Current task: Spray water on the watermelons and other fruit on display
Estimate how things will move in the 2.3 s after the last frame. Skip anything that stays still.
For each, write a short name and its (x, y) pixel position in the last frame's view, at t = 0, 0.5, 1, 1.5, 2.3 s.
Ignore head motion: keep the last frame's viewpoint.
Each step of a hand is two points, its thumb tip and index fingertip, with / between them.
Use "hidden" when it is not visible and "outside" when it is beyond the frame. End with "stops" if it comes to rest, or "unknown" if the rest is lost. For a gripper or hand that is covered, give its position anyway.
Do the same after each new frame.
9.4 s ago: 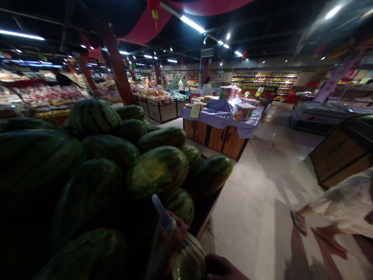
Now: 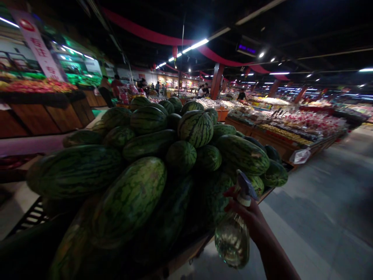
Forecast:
clear spray bottle with grey nozzle: (235, 226) (227, 256) (268, 240) (260, 203) (297, 224)
right hand: (227, 202)/(226, 193) (211, 253)/(203, 230) (254, 216)/(251, 208) (247, 191)/(244, 184) (280, 214)/(270, 203)

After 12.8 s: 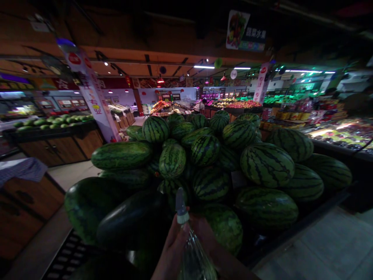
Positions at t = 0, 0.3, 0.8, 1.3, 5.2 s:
clear spray bottle with grey nozzle: (191, 249) (167, 260) (184, 260) (201, 260) (343, 215)
left hand: (182, 222)/(184, 210) (161, 232)/(164, 219) unknown

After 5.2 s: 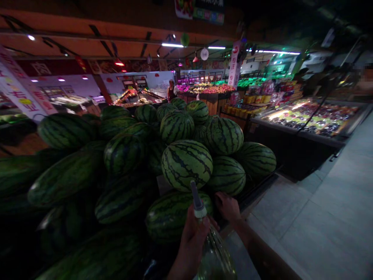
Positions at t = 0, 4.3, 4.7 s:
clear spray bottle with grey nozzle: (211, 244) (347, 168) (328, 151)
left hand: (205, 215)/(202, 203) (336, 155)/(312, 155) (331, 146)/(308, 147)
right hand: (218, 198)/(214, 197) (336, 177)/(324, 184) unknown

